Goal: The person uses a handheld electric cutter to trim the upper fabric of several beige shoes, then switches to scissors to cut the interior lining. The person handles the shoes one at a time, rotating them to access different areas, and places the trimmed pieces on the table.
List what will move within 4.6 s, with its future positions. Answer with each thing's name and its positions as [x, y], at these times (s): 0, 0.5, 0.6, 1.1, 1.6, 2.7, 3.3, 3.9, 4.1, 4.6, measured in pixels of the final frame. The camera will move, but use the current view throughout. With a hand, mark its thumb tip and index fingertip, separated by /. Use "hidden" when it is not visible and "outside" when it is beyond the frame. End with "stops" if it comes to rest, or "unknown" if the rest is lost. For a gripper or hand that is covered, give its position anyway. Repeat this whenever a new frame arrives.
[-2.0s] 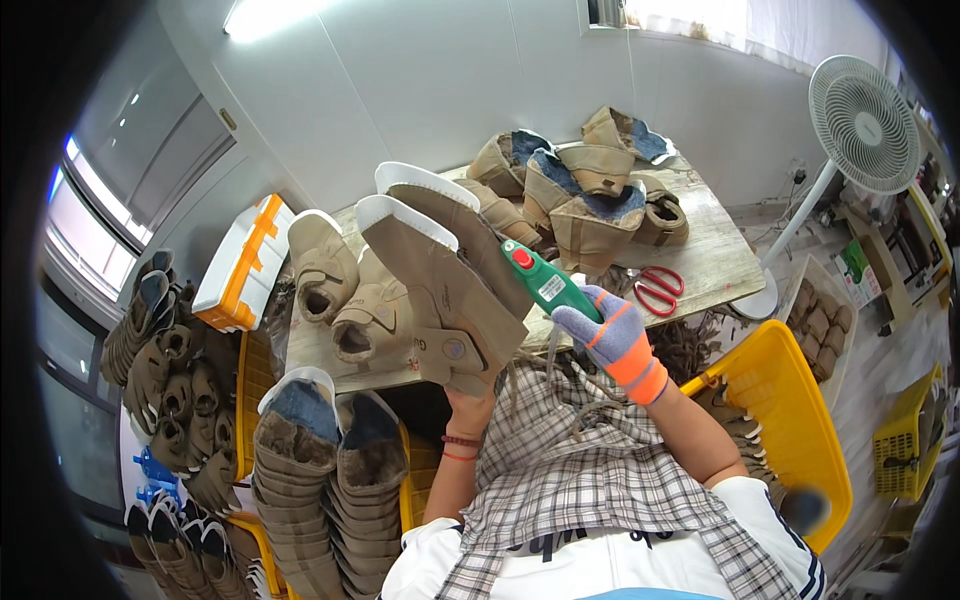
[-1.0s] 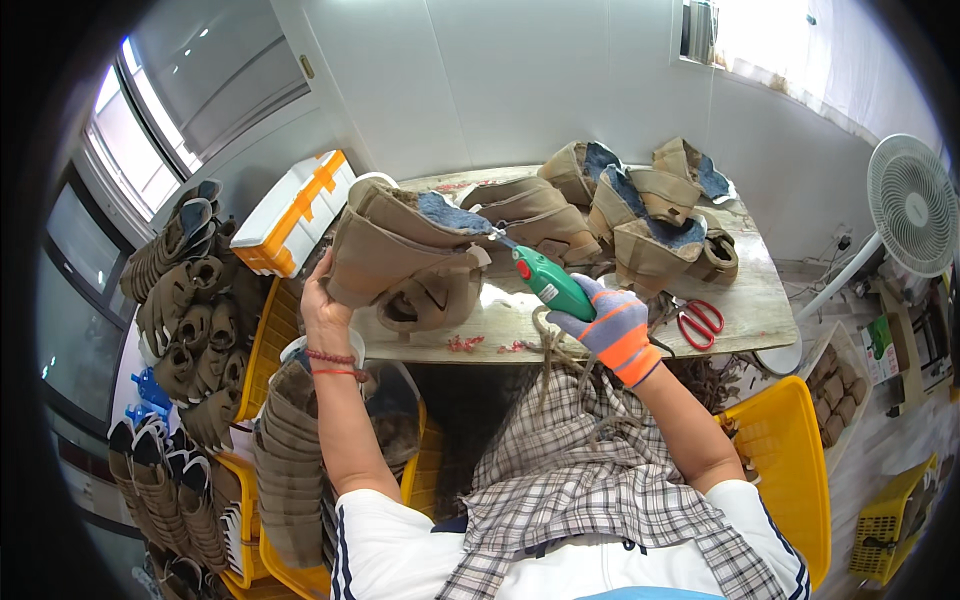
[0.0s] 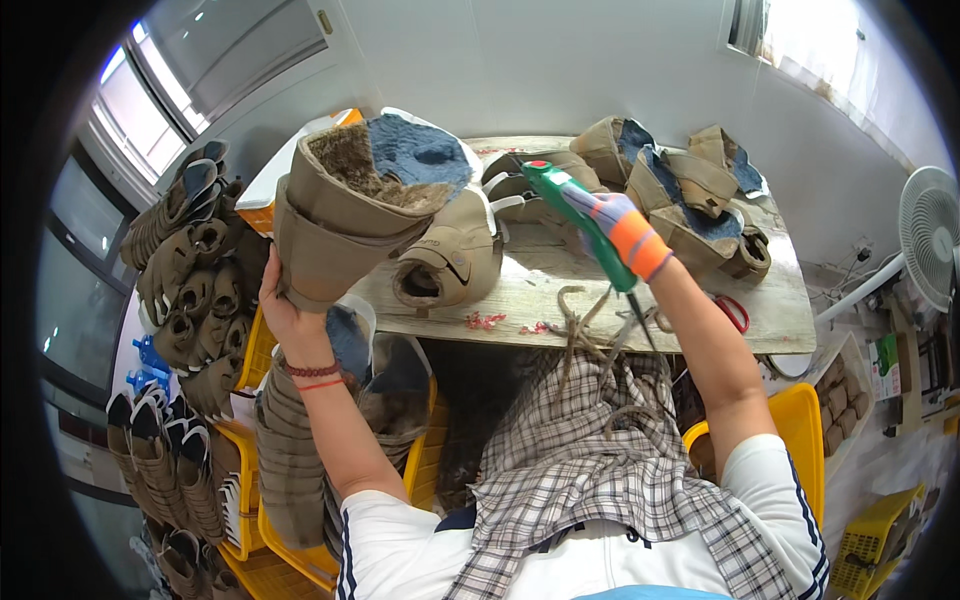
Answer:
green electric cutter: [578, 213] [671, 332] [686, 342] [692, 368] [681, 367] [685, 313] [663, 317] [687, 350] [681, 353] [669, 356]
beige shoe upper: [330, 250] [471, 301] [492, 305] [524, 318] [520, 319] [512, 226] [494, 212] [560, 285] stops
beige shoe upper: [375, 177] [533, 244] [554, 250] [586, 274] [585, 277] [566, 179] [549, 177] [531, 175] stops
left hand: [273, 254]/[282, 224] [390, 277]/[404, 257] [412, 278]/[427, 261] [442, 285]/[464, 269] [447, 290]/[469, 273] [476, 246]/[466, 219] [411, 231]/[415, 202] [463, 254]/[486, 235] [462, 256]/[482, 241] [461, 262]/[480, 246]
right hand: [571, 185]/[572, 215] [669, 370]/[704, 322] [680, 377]/[718, 333] [686, 399]/[719, 360] [675, 402]/[709, 356] [674, 355]/[697, 310] [651, 359]/[680, 314] [682, 383]/[714, 343] [677, 384]/[709, 342] [662, 392]/[696, 342]

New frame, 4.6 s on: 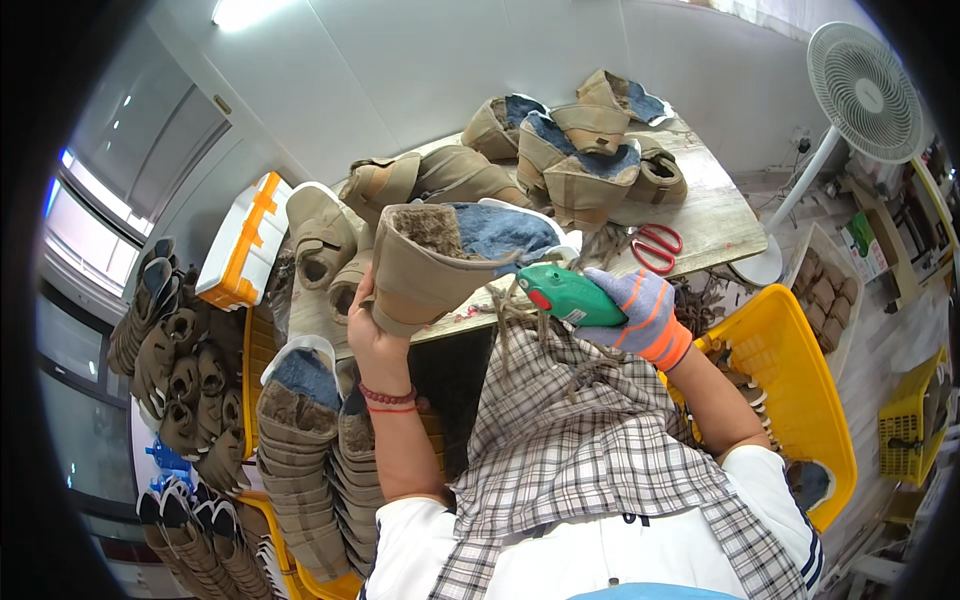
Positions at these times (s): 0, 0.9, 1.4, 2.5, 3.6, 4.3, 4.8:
green electric cutter: [570, 295] [585, 272] [628, 267] [568, 303] [618, 229] [604, 292] [604, 299]
beige shoe upper: [442, 265] [327, 178] [341, 203] stops
beige shoe upper: [486, 186] [486, 186] [484, 196] [439, 243] [497, 256] [450, 251] [453, 255]
left hand: [362, 274]/[372, 255] [355, 227]/[341, 234] [493, 228]/[506, 230] [456, 304]/[450, 284] [447, 315]/[459, 276] [372, 253]/[389, 234] [374, 255]/[394, 236]
right hand: [579, 333]/[592, 273] [586, 314]/[603, 263] [623, 301]/[642, 267] [569, 343]/[580, 293] [620, 265]/[625, 242] [607, 328]/[626, 278] [612, 331]/[627, 283]

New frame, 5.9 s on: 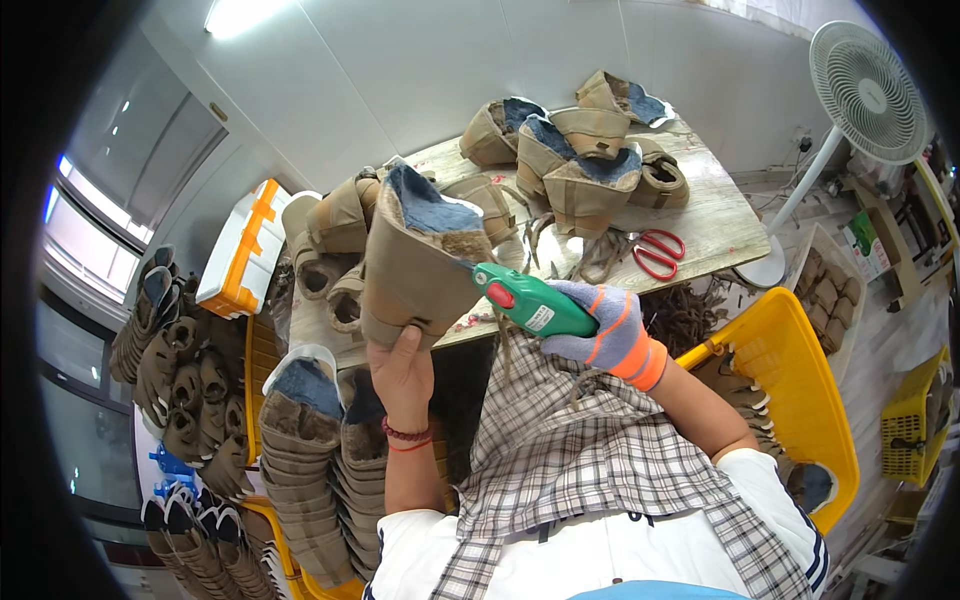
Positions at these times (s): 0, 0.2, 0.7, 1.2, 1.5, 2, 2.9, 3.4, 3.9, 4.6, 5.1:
green electric cutter: [534, 303] [570, 275] [627, 279] [607, 282] [595, 298] [600, 288] [641, 236] [615, 291] [609, 294] [587, 297] [555, 289]
beige shoe upper: [417, 262] [373, 173] [438, 138] stops
beige shoe upper: [486, 204] [486, 204] [475, 210] [482, 261] [495, 288] [486, 255] [473, 293] [427, 283] [425, 284] [437, 290] [421, 276]
beige shoe upper: hidden hidden [450, 191] [483, 218] [527, 249] [520, 198] [508, 236] [468, 230] [470, 234] [484, 236] [449, 204]
left hand: [404, 321]/[389, 284] [368, 238]/[351, 213] [480, 231]/[492, 231] [481, 285]/[474, 271] [488, 321]/[486, 302] [518, 323]/[514, 313] [426, 305]/[434, 283] [358, 275]/[372, 256] [358, 274]/[370, 256] [370, 279]/[385, 260] [364, 296]/[374, 264]
right hand: [546, 344]/[550, 287] [571, 318]/[583, 266] [622, 313]/[637, 284] [607, 315]/[628, 283] [596, 334]/[616, 293] [599, 324]/[614, 291] [638, 275]/[650, 247] [620, 324]/[640, 276] [619, 326]/[632, 276] [596, 332]/[606, 278] [561, 331]/[571, 272]

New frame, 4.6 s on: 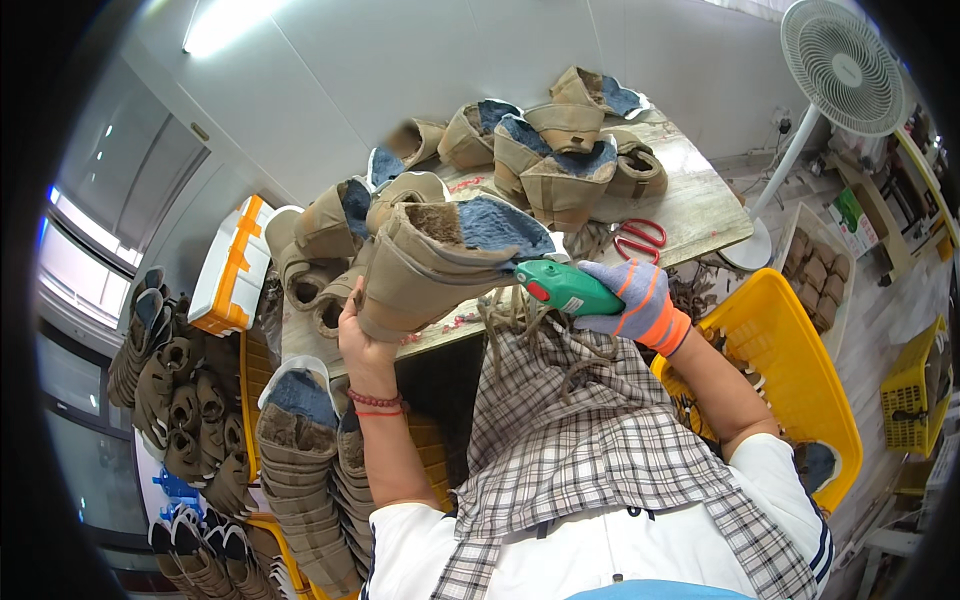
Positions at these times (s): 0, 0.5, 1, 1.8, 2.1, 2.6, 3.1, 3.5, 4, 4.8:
green electric cutter: [567, 288] [533, 281] [562, 224] [587, 241] [601, 260] [586, 280] [546, 270] [524, 258] [519, 229] [633, 238]
beige shoe upper: [417, 291] [398, 277] [337, 142] [306, 167] [423, 224] [451, 239] [426, 216] [404, 218] [425, 221] [396, 163]
beige shoe upper: [458, 234] [417, 203] [373, 132] [485, 181] stops
left hand: [355, 286]/[367, 267] [348, 302]/[356, 271] [369, 170]/[353, 172] [251, 205]/[259, 188] [342, 232]/[357, 215] [372, 239]/[390, 221] [384, 271]/[388, 241] [436, 286]/[431, 272] [476, 304]/[470, 283] [422, 134]/[425, 136]
right hand: [578, 322]/[585, 267] [542, 323]/[548, 263] [561, 258]/[575, 220] [588, 275]/[608, 228] [602, 293]/[624, 242] [596, 315]/[611, 259] [554, 315]/[564, 258] [533, 302]/[544, 247] [526, 265]/[533, 241] [633, 262]/[637, 253]

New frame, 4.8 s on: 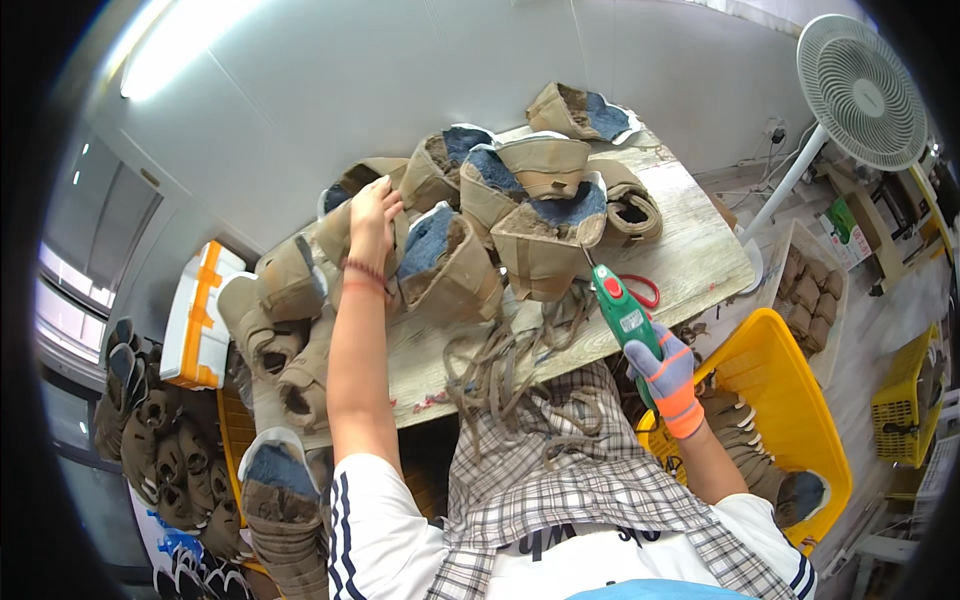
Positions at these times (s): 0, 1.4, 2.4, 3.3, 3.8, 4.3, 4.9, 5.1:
green electric cutter: [624, 313] [624, 360] [586, 401] [506, 374] [518, 347] [662, 238] [673, 226] [686, 247]
red-handled scissors: [638, 289] [638, 289] [638, 289] [638, 289] [638, 289] [638, 289] [638, 289] [618, 304]
beige shoe upper: [441, 165] [401, 302] [414, 373] [373, 326] [408, 319] [381, 374] [436, 424] [428, 357]
left hand: [376, 179]/[381, 180] [312, 283]/[333, 266] [329, 358]/[342, 321] [407, 395]/[406, 380] [452, 415]/[457, 401] [429, 444]/[424, 436] [442, 459]/[436, 459] [428, 377]/[416, 394]
right hand: [623, 347]/[628, 328] [620, 393]/[656, 341] [589, 429]/[617, 374] [515, 420]/[529, 351] [527, 390]/[530, 340] [651, 269]/[671, 249] [656, 254]/[670, 237] [621, 306]/[626, 282]

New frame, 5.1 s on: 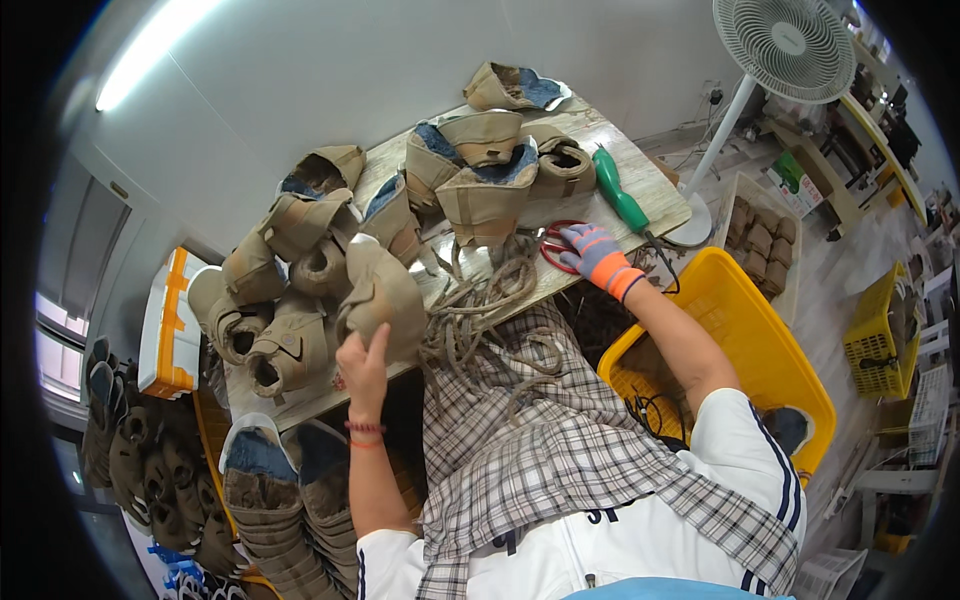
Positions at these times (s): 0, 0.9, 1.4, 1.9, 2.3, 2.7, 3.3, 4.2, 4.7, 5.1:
red-handled scissors: [555, 243] [411, 424] [449, 301] [414, 341] [471, 433] [599, 316] [536, 340] [555, 355] stops
beige shoe upper: [381, 300] [318, 407] [308, 434] [278, 432] [284, 408] [402, 343] [476, 400] [472, 375] stops
bunch of beige fabric trimmings: [477, 297] [395, 374] [463, 376] hidden hidden hidden hidden hidden hidden hidden
left hand: [384, 327]/[376, 347] [294, 448]/[289, 433] [269, 507]/[269, 487] [243, 532]/[237, 508] [245, 502]/[249, 483] [341, 380]/[358, 367] [389, 422]/[407, 408] [551, 163]/[534, 155] [543, 142]/[538, 154] [549, 151]/[541, 148]
right hand: [564, 253]/[565, 231] [459, 385]/[444, 367] [485, 272]/[488, 255] [431, 339]/[428, 322] [481, 432]/[478, 408] [582, 337]/[604, 321] [541, 372]/[554, 351] [546, 395]/[552, 374] stops

